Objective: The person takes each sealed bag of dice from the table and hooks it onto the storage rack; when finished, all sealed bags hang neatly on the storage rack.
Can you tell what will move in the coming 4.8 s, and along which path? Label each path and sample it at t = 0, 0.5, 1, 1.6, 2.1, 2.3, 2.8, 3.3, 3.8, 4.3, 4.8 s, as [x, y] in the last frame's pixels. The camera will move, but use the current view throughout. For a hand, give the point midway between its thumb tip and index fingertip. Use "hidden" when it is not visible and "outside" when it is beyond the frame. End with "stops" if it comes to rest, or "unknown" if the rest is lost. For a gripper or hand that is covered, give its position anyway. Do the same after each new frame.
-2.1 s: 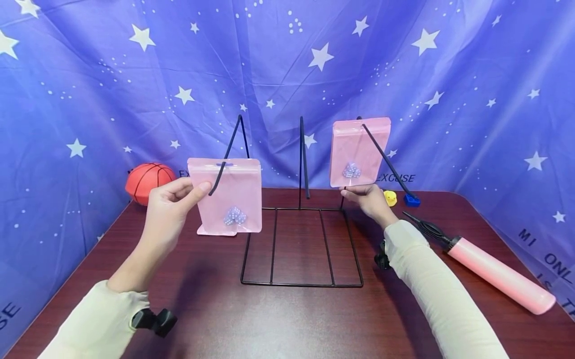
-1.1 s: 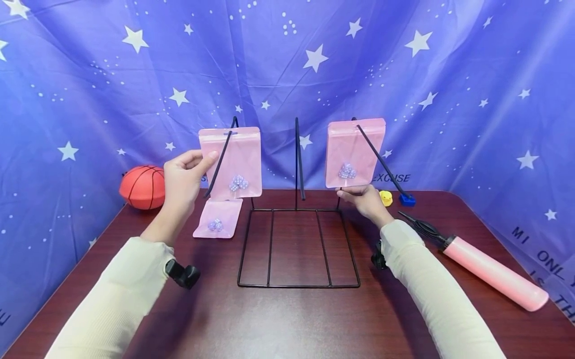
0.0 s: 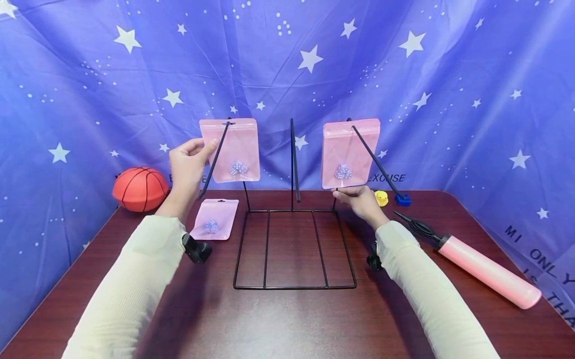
pink sealed bag of dice: [215, 219] [215, 219] [215, 219] [215, 219] [215, 219] [215, 219] [212, 214] [213, 215] [210, 213] [209, 211] [201, 219]
left hand: [218, 139] [217, 143] [207, 159] [196, 192] [197, 204] [199, 207] [207, 212] [207, 215] [207, 209] [207, 205] [208, 215]

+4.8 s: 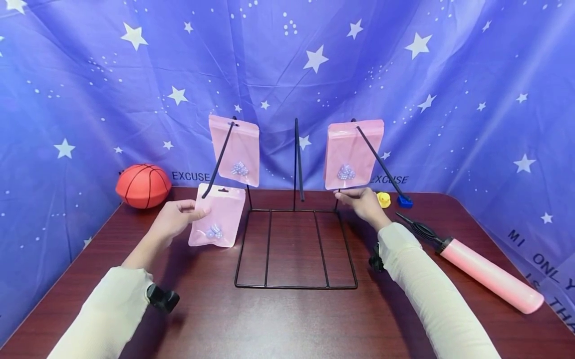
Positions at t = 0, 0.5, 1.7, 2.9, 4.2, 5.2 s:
pink sealed bag of dice: [217, 215] [229, 224] [208, 231] [219, 201] [231, 157] [235, 150]
left hand: [211, 214] [220, 219] [192, 232] [204, 202] [219, 156] [222, 149]

